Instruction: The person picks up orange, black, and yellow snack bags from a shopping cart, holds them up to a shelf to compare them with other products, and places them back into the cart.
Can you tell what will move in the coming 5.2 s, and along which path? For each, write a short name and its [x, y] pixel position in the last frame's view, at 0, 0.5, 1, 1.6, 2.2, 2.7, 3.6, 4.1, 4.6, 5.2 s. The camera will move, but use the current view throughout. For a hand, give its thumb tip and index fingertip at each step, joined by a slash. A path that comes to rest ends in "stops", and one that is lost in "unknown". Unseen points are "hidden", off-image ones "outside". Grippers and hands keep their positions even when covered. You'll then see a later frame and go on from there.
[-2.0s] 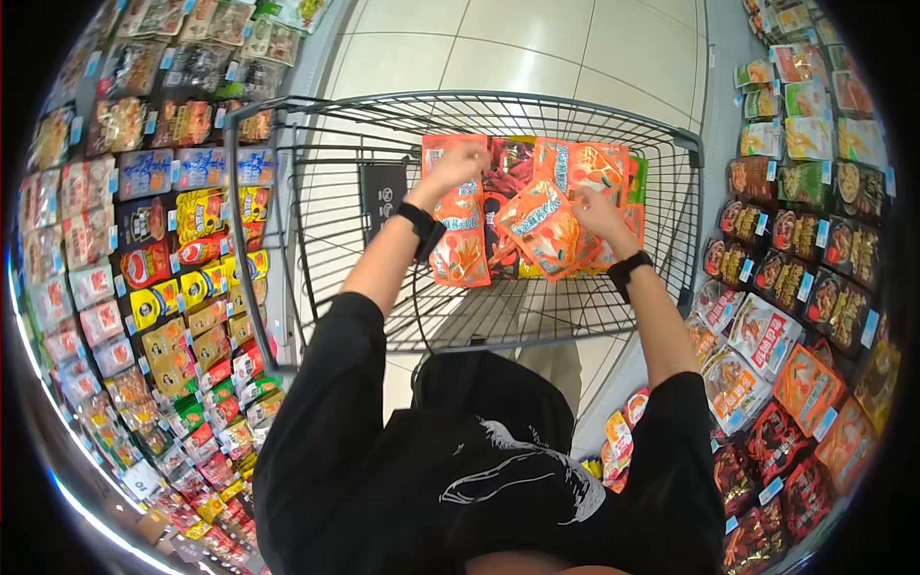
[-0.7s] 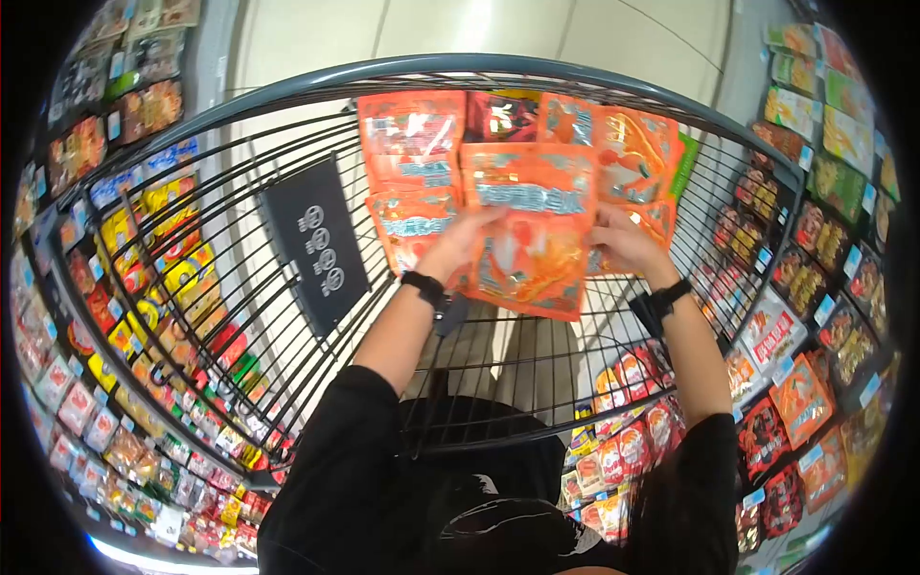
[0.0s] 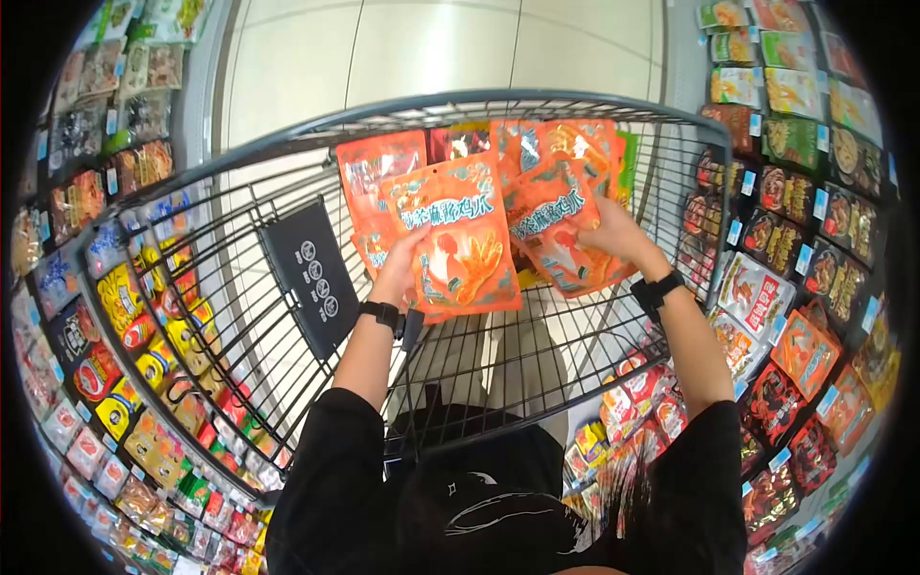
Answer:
orange snack bag: [451, 239] [536, 398] [620, 539] [622, 529] [718, 467] [748, 427] [759, 406] [773, 389] [783, 393] [785, 395]
orange snack bag: [566, 230] [712, 479] [663, 551] [680, 535] [762, 483] [783, 455] [805, 411] [811, 380] [810, 369] [803, 357]
left hand: [426, 223]/[435, 222] [510, 400]/[524, 361] [622, 550]/[649, 522] [624, 536]/[644, 512] [729, 464]/[742, 437] [756, 425]/[760, 405] [757, 411]/[761, 402] [772, 390]/[775, 383] [781, 390]/[786, 387] [783, 390]/[789, 388]
right hand: [577, 236]/[579, 210] [696, 478]/[719, 448] [643, 551]/[649, 540] [660, 538]/[665, 525] [755, 489]/[760, 477] [775, 468]/[775, 461] [791, 422]/[792, 413] [802, 392]/[801, 384] [797, 389]/[796, 384] [800, 381]/[803, 376]

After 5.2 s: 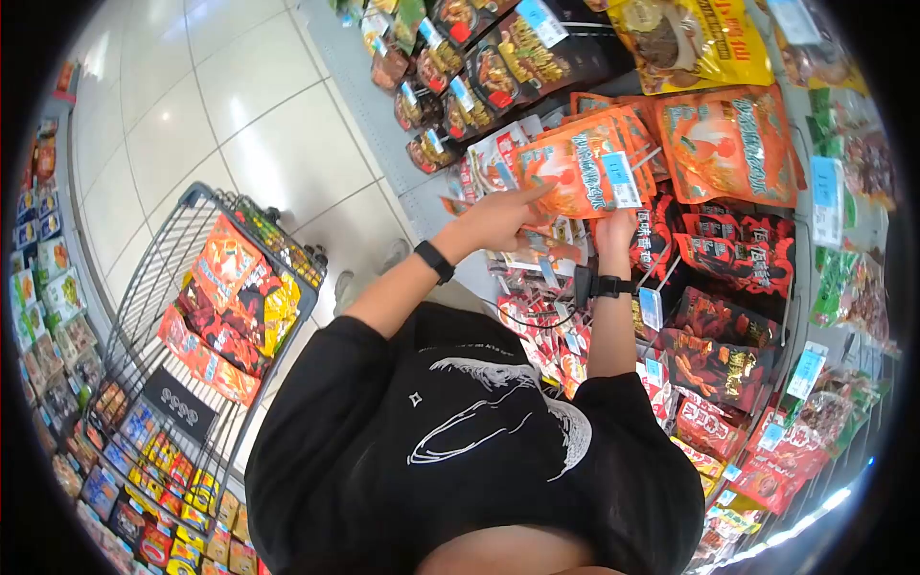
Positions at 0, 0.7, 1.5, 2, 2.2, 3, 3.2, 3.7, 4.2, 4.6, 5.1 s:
orange snack bag: [535, 244] [498, 162] [517, 252] [520, 270] [513, 264] [470, 201] [569, 182] [724, 181] [733, 175] [732, 159] [723, 162]
left hand: [521, 243]/[536, 231] [501, 163]/[507, 122] [508, 264]/[533, 235] [502, 272]/[524, 254] [491, 268]/[511, 246] [444, 207]/[462, 177] [556, 187]/[576, 150] [729, 183]/[735, 166] [736, 159]/[749, 123] [712, 129]/[723, 82] [473, 133]/[477, 110]
right hand: [614, 193]/[616, 184] [625, 195]/[626, 188] [610, 201]/[615, 199] [606, 190]/[614, 183] [605, 186]/[611, 179] [624, 239]/[634, 225] [691, 274]/[710, 250] [772, 236]/[772, 227] [794, 216]/[792, 206] [781, 192]/[789, 185] [754, 221]/[778, 216]

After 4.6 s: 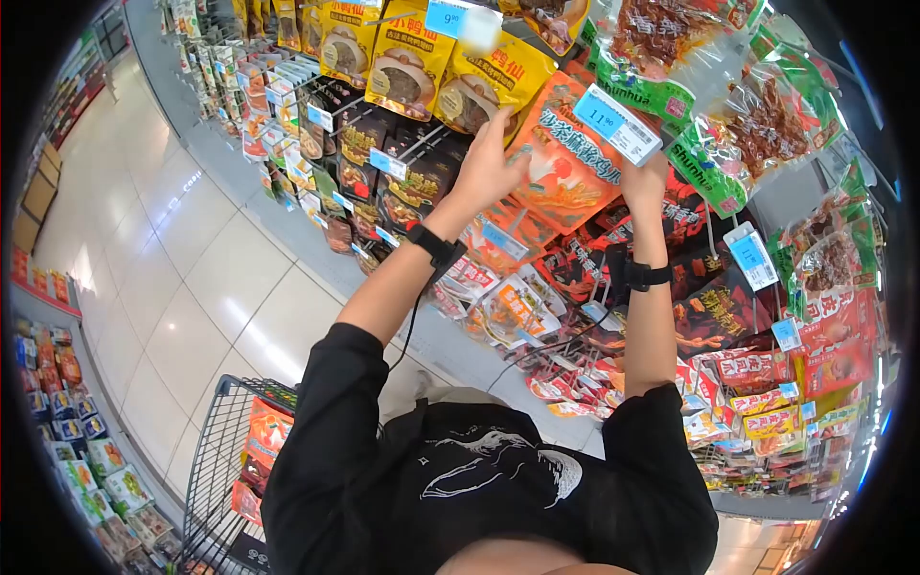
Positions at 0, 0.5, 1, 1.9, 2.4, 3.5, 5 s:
orange snack bag: [269, 428] [269, 428] [269, 428] [263, 439] [235, 490] [255, 512] [658, 305]
orange snack bag: [305, 530] [305, 530] [305, 530] [305, 530] [305, 530] [304, 531] [600, 359]
left hand: [526, 155]/[510, 112] [375, 276]/[372, 258] [158, 523]/[145, 509] [277, 456]/[284, 457] [255, 482]/[257, 477] [278, 521]/[278, 519] [602, 346]/[608, 336]
right hand: [623, 143]/[629, 129] [585, 197]/[608, 172] [317, 365]/[297, 352] [304, 481]/[299, 473] [242, 476]/[215, 463] [268, 499]/[272, 497] [663, 335]/[666, 317]

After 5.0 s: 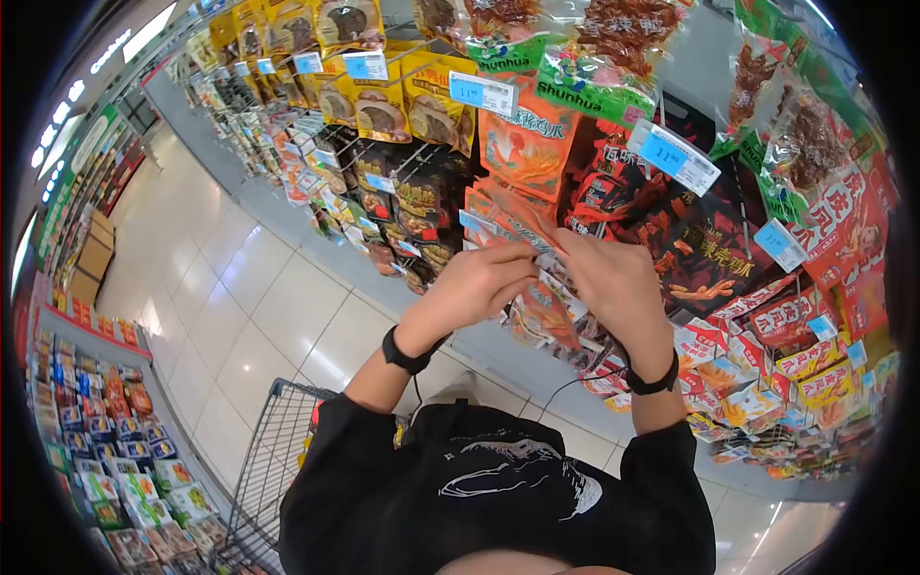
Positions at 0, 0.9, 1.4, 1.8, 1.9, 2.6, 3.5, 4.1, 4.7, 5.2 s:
orange snack bag: [515, 218] [467, 137] [482, 128] [470, 134] [469, 134] [478, 129] [413, 83] [413, 83] [413, 83] hidden
orange snack bag: [543, 305] [505, 244] [496, 247] [503, 243] [502, 242] [505, 241] [540, 197] [545, 182] [519, 158] [522, 152]
left hand: [527, 285]/[532, 276] [487, 202]/[489, 198] [475, 203]/[477, 197] [480, 200]/[481, 196] [480, 194]/[477, 194] [479, 192]/[481, 188] [480, 185]/[485, 163] [452, 119]/[430, 84] [471, 119]/[470, 106] [485, 101]/[483, 94]
right hand: [565, 257]/[563, 237] [498, 122]/[503, 111] [505, 122]/[517, 108] [510, 123]/[516, 112] [509, 117]/[515, 106] [523, 101]/[523, 91] [498, 211]/[526, 174] [524, 192]/[530, 186] [532, 130]/[532, 137] [550, 115]/[556, 108]

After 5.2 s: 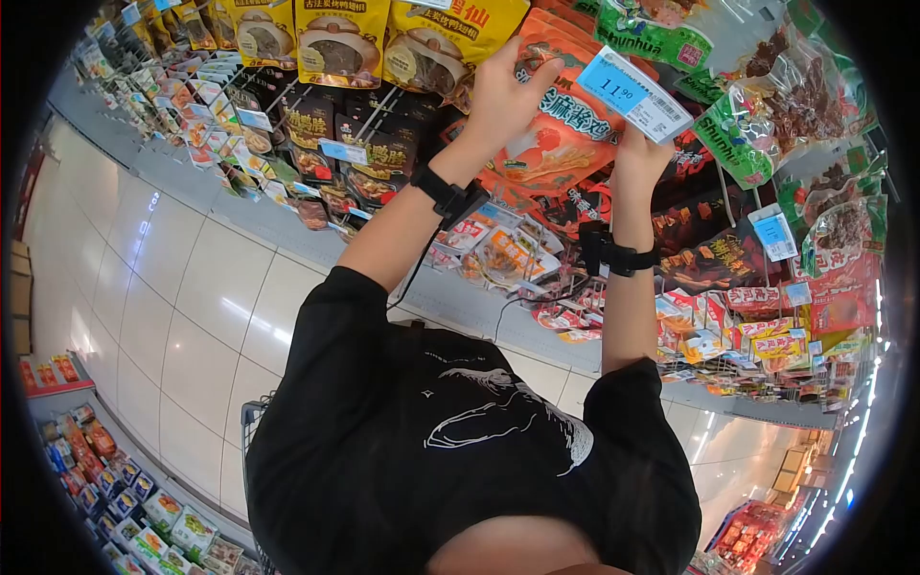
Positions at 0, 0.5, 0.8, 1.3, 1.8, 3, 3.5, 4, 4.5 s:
orange snack bag: hidden hidden hidden [324, 531] [324, 531] [297, 538] [325, 550] [323, 555] [327, 561]
black and red snack bag: hidden hidden hidden [348, 481] [348, 481] [348, 481] [348, 481] [347, 493] [353, 523]
left hand: [559, 69]/[549, 53] [533, 79]/[505, 39] [443, 216]/[434, 170] [418, 574]/outside outside [322, 540]/[319, 535] [330, 551]/[328, 546] [327, 556]/[326, 551] [331, 564]/[329, 558]
right hand: [628, 104]/[631, 95] [632, 117]/[663, 104] [625, 211]/[672, 188] [453, 447]/[437, 451] outside/[271, 566] [313, 549]/[314, 545] [329, 476]/[318, 467] [329, 491]/[317, 480] [352, 531]/[348, 528]

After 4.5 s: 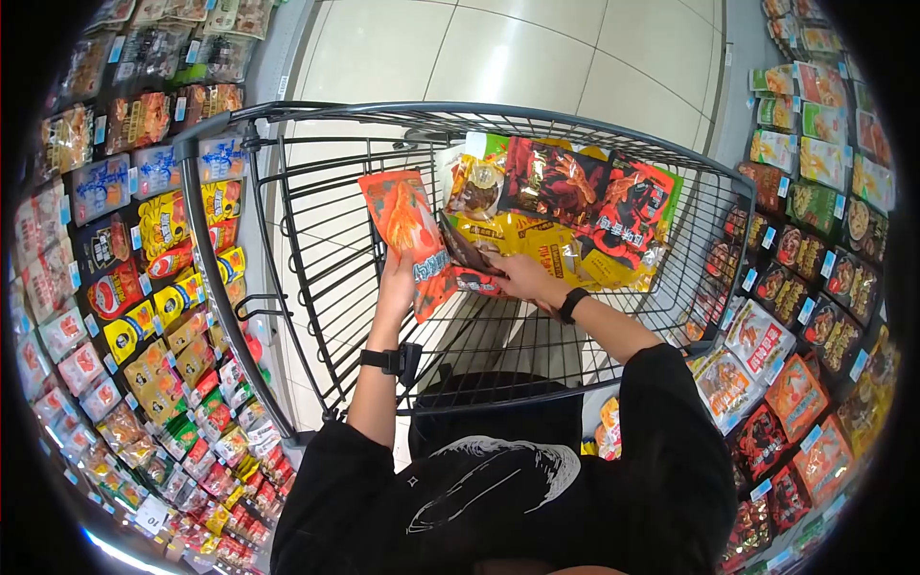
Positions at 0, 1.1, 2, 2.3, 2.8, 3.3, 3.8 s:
orange snack bag: [410, 237] [446, 251] [755, 418] [755, 490] [745, 522] [802, 499] [825, 462]
black and red snack bag: [471, 256] [526, 216] [567, 283] [567, 283] hidden hidden hidden
left hand: [405, 248]/[403, 232] [435, 260]/[439, 246] [722, 455]/[725, 431] [707, 496]/[701, 485] [751, 508]/[779, 497] [807, 485]/[815, 482] [822, 445]/[831, 439]
right hand: [497, 281]/[495, 270] [564, 236]/[571, 229] [722, 463]/[728, 440] [741, 505]/[743, 497] [731, 545]/[730, 543] [785, 542]/[789, 541] [819, 498]/[819, 496]

